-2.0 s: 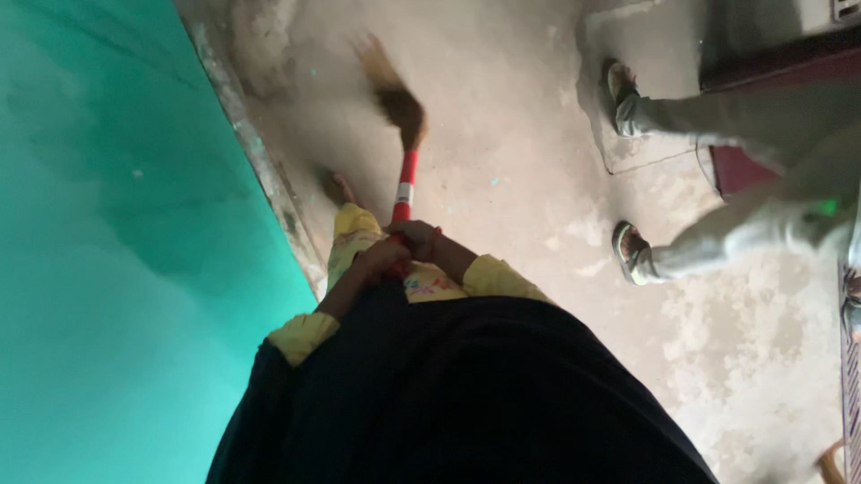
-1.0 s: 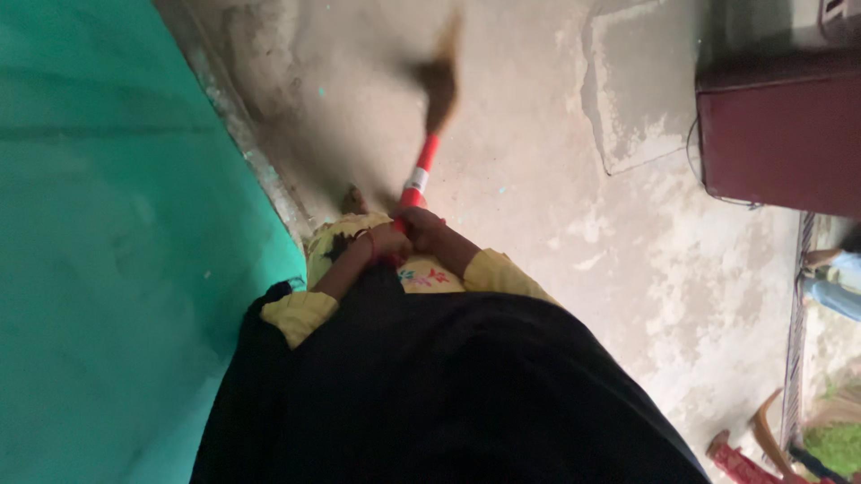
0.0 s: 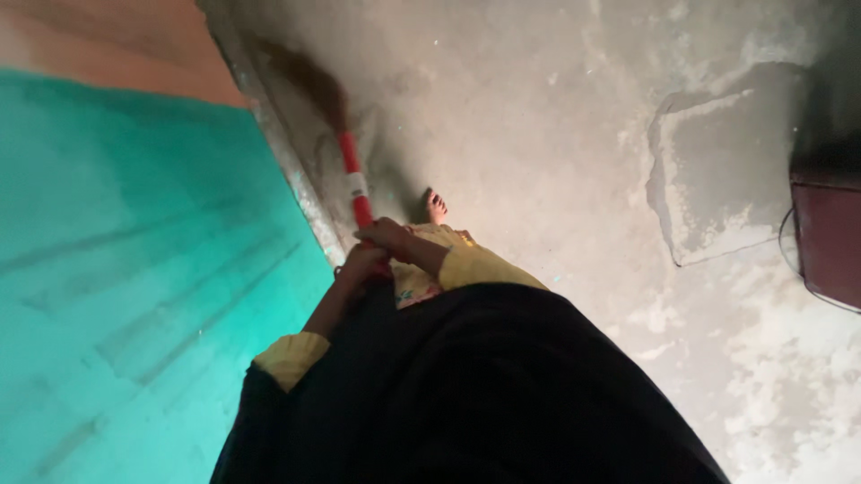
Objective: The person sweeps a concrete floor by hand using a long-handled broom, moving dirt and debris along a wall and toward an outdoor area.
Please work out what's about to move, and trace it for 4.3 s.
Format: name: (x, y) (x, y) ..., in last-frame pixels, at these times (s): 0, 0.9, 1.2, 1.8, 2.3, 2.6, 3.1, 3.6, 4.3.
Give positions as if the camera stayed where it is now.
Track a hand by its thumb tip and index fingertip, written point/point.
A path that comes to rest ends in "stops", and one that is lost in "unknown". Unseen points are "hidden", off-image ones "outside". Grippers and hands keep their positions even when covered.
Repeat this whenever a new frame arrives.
grass broom with red handle: (347, 140) outside outside outside outside outside outside outside outside
left hand: (387, 256)/(391, 252) (338, 104)/(344, 106) (346, 74)/(353, 76) outside outside outside outside outside outside
right hand: (358, 236)/(364, 243) (304, 73)/(310, 81) (317, 45)/(319, 50) outside outside outside outside outside outside

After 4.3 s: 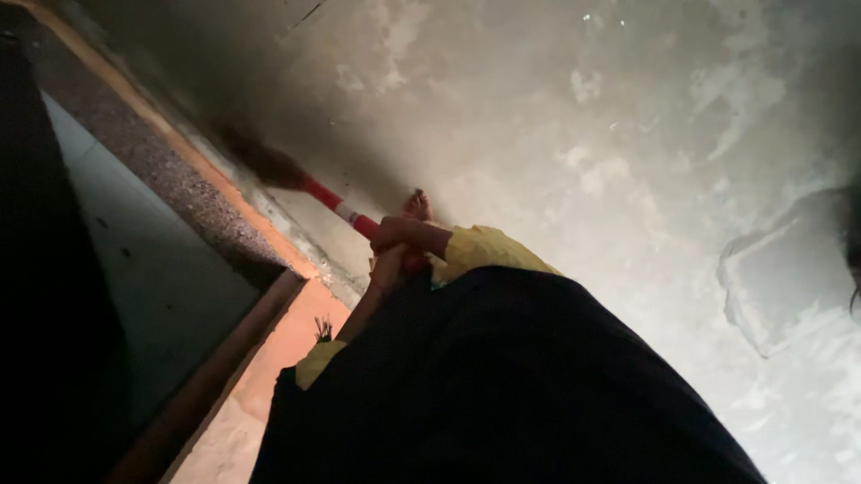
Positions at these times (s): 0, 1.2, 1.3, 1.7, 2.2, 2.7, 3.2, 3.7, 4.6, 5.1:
grass broom with red handle: (311, 186) outside outside outside outside outside outside outside outside outside
left hand: (411, 244)/(416, 239) (467, 112)/(468, 113) (471, 97)/(471, 102) (494, 11)/(495, 15) outside outside outside outside outside outside
right hand: (373, 238)/(382, 239) (445, 74)/(448, 77) (459, 58)/(462, 62) outside outside outside outside outside outside outside

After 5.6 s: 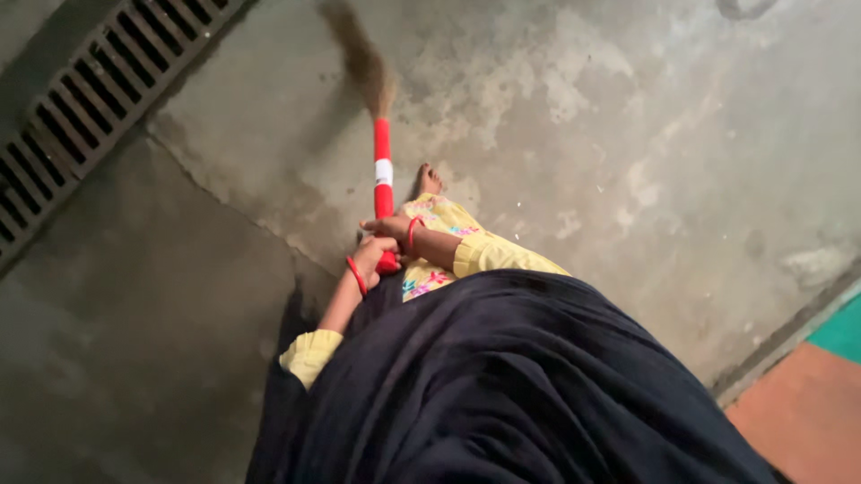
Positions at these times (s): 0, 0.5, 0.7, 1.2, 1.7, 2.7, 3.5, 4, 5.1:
grass broom with red handle: (382, 125) (275, 166) (228, 210) (341, 26) outside outside outside outside outside
left hand: (396, 246)/(399, 243) (370, 282)/(375, 277) (362, 265)/(369, 264) (374, 161)/(377, 160) (364, 84)/(366, 85) outside outside outside outside
right hand: (362, 223)/(369, 229) (342, 277)/(347, 262) (327, 272)/(335, 266) (341, 143)/(346, 149) (333, 56)/(335, 62) outside outside outside outside

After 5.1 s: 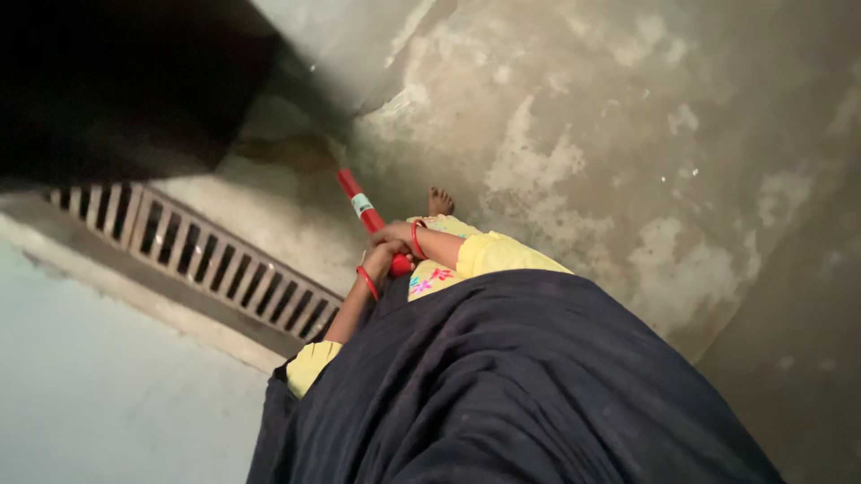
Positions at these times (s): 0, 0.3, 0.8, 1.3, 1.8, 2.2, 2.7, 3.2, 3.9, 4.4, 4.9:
grass broom with red handle: (344, 175) (356, 124) (466, 123) (421, 253) (383, 146) (468, 214) (402, 115) outside outside outside (646, 65)
left hand: (401, 248)/(405, 247) (379, 225)/(384, 223) (362, 246)/(364, 249) (351, 258)/(351, 263) (323, 236)/(325, 239) (358, 277)/(358, 279) (323, 187)/(327, 189) (343, 126)/(343, 129) (420, 59)/(421, 58) (512, 51)/(513, 55) (552, 71)/(545, 75)
right hand: (370, 241)/(375, 251) (355, 209)/(356, 217) (363, 210)/(358, 209) (355, 231)/(349, 232) (319, 208)/(319, 214) (363, 253)/(359, 256) (319, 158)/(319, 165) (343, 78)/(339, 81) (409, 26)/(407, 39) (527, 11)/(520, 12) (556, 41)/(553, 37)

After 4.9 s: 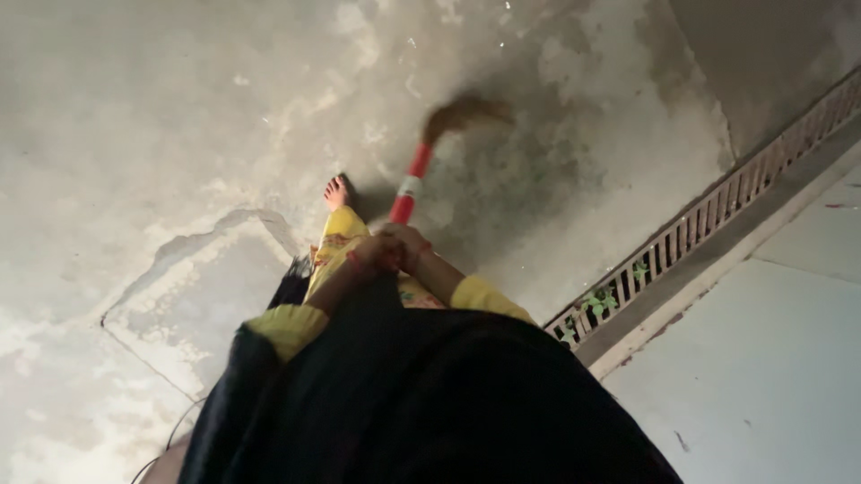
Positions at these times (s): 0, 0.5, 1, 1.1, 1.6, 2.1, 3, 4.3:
grass broom with red handle: (424, 149) (276, 25) (421, 42) (405, 6) outside outside outside outside
left hand: (402, 239)/(404, 246) (357, 196)/(361, 195) (388, 107)/(395, 114) (371, 86)/(379, 89) (325, 26)/(328, 23) outside outside outside
right hand: (380, 234)/(376, 235) (320, 177)/(315, 176) (356, 118)/(353, 121) (345, 97)/(343, 101) (291, 13)/(296, 23) outside outside outside

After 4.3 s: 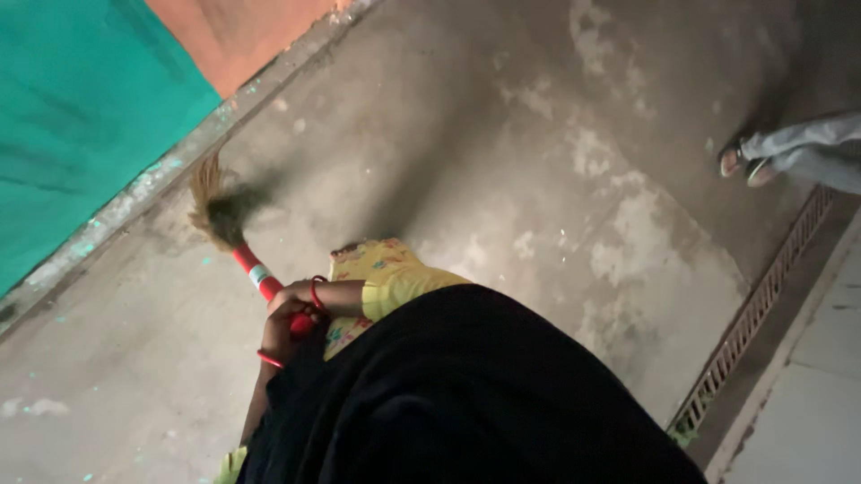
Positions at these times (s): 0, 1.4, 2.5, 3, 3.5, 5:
grass broom with red handle: (241, 250) (166, 237) outside outside outside outside
left hand: (297, 300)/(304, 300) (264, 313)/(267, 310) (133, 457)/(136, 451) (61, 467)/(68, 458) outside outside
right hand: (270, 316)/(279, 319) (237, 320)/(248, 325) outside/(128, 475) outside outside (9, 424)/(17, 416)

